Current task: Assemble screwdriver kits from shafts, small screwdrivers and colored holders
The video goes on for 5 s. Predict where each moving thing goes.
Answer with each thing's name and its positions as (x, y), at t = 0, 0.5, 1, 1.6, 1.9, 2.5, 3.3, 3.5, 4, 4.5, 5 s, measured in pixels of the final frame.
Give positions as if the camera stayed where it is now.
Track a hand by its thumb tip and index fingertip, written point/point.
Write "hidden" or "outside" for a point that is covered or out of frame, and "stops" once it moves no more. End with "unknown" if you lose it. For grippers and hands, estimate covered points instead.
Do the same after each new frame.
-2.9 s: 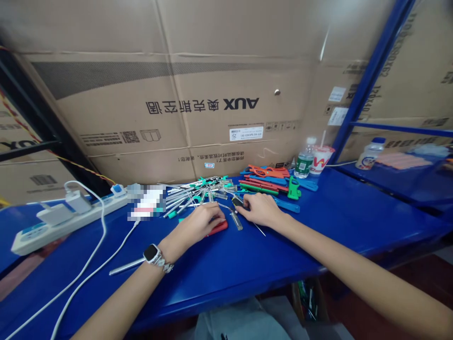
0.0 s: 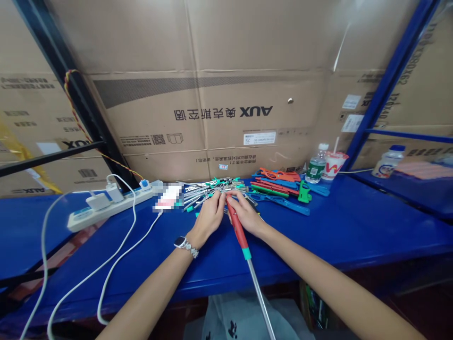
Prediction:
red plastic handle housing: (237, 226) (237, 222) (244, 194) (239, 209) (243, 237) (250, 239) (256, 241) (254, 237) (254, 230) (243, 227) (249, 221)
long silver metal tube: (261, 298) (248, 297) (205, 222) (187, 184) (208, 185) (209, 190) (212, 186) (217, 186) (219, 185) (214, 187) (215, 178)
small green collar: (246, 254) (241, 250) (230, 205) (209, 193) (222, 203) (223, 206) (225, 204) (231, 203) (210, 174) (199, 173) (190, 171)
left hand: (225, 196)/(222, 205) (219, 193)/(214, 203) (213, 202)/(215, 201) (207, 182)/(206, 196) (222, 189)/(220, 200) (218, 188)/(219, 197) (224, 192)/(226, 200) (231, 197)/(230, 200) (209, 165)/(210, 173) (199, 168)/(203, 172) (198, 169)/(198, 170)
right hand: (225, 197)/(225, 196) (228, 193)/(228, 193) (251, 179)/(255, 184) (232, 198)/(232, 216) (219, 207)/(217, 216) (220, 205)/(221, 216) (221, 197)/(220, 212) (227, 192)/(226, 210) (225, 189)/(228, 204) (213, 190)/(219, 203) (220, 185)/(225, 198)

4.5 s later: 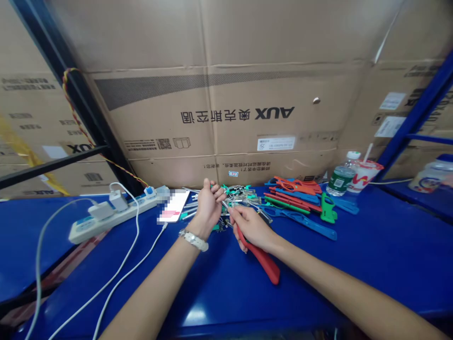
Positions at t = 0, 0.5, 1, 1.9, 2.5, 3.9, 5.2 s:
red plastic handle housing: (260, 257) (267, 249) (263, 239) (245, 211) (235, 193) stops
long silver metal tube: (225, 204) (226, 192) (225, 188) (214, 182) (207, 181) hidden hidden
small green collar: (209, 185) (198, 182) hidden hidden hidden hidden hidden
left hand: (208, 178)/(213, 185) (207, 180)/(207, 180) (208, 191)/(212, 194) (233, 199)/(234, 197) (231, 190)/(231, 189) (221, 185)/(217, 189) (216, 183)/(214, 182)
right hand: (225, 208)/(231, 222) (233, 202)/(237, 216) (231, 198)/(235, 208) (236, 216)/(231, 212) (232, 196)/(229, 191) (237, 185)/(228, 175) (239, 185)/(236, 179)

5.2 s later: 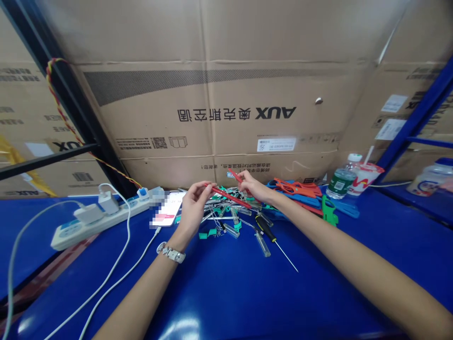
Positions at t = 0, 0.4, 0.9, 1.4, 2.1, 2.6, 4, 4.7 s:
red plastic handle housing: (232, 197) (245, 195) (286, 185) (295, 192) hidden hidden hidden hidden
black and yellow screwdriver: (266, 229) (266, 229) (266, 229) (266, 229) (266, 229) (266, 229) (265, 224) (252, 234)
blue plastic handle shell: (320, 229) (320, 229) (320, 229) (311, 221) (322, 186) (300, 189) (306, 199) (306, 199)
left hand: (213, 184)/(211, 183) (239, 195)/(235, 190) (278, 196)/(272, 186) (279, 214)/(279, 213) (289, 199)/(292, 200) (291, 200)/(295, 201) (263, 249)/(267, 244) (227, 243)/(221, 248)
right hand: (237, 186)/(235, 179) (244, 200)/(235, 189) (292, 193)/(282, 182) (309, 228)/(310, 221) (322, 191)/(311, 185) (300, 182)/(290, 177) (270, 231)/(273, 232) (265, 240)/(263, 235)

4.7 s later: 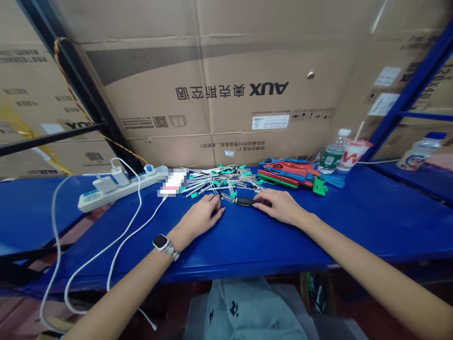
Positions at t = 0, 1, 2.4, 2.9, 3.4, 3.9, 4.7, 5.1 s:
black and yellow screwdriver: (245, 201) (252, 196) stops
red handle shell with loop: hidden hidden hidden (284, 166) (287, 167) (283, 156) (225, 208) (230, 210)
left hand: (223, 207)/(218, 211) (233, 208)/(227, 211) (233, 197)/(230, 202) (268, 170)/(269, 167) (276, 167)/(275, 162) (271, 154)/(272, 155) (222, 217)/(224, 213) (216, 193)/(221, 192)
right hand: (255, 205)/(254, 202) (261, 199)/(259, 196) (266, 180)/(264, 179) (289, 177)/(286, 176) (290, 170)/(290, 168) (289, 166)/(288, 163) (234, 208)/(232, 205) (233, 193)/(236, 200)

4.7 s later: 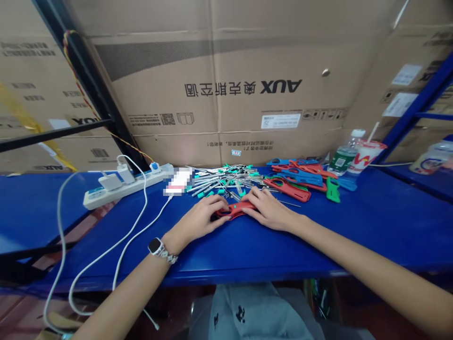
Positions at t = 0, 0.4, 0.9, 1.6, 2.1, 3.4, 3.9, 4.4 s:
red handle shell with loop: (236, 210) (241, 212) (241, 212) (241, 212) (241, 212) (241, 212) (241, 212) (245, 209)
red handle shell with loop: (241, 204) (236, 196) (244, 180) hidden hidden (252, 201) stops
thin silver shaft: hidden hidden hidden hidden hidden (222, 163) (232, 181) hidden
left hand: (231, 218)/(233, 215) (225, 194)/(230, 192) (222, 180)/(224, 179) (212, 178)/(216, 177) (213, 176)/(214, 167) (214, 169)/(215, 163) (234, 188)/(238, 178) (230, 187)/(233, 181)
right hand: (243, 210)/(241, 206) (242, 194)/(245, 201) (254, 175)/(259, 183) (231, 178)/(231, 176) (228, 168)/(228, 169) (236, 159)/(238, 164) (235, 181)/(241, 194) (251, 214)/(259, 207)

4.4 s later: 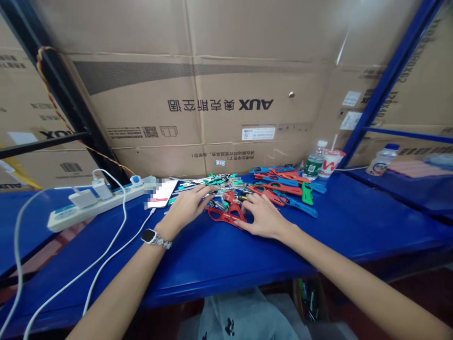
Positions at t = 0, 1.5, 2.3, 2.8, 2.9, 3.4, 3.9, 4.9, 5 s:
thin silver shaft: hidden (212, 192) (218, 194) (218, 197) (216, 199) (216, 202) stops
left hand: (213, 197)/(217, 191) (212, 192)/(215, 188) (218, 202)/(222, 197) (219, 202)/(223, 199) stops
right hand: (234, 222)/(242, 215) (216, 196)/(216, 197) (224, 195)/(224, 198) (225, 194)/(229, 198) (224, 197)/(226, 200) stops

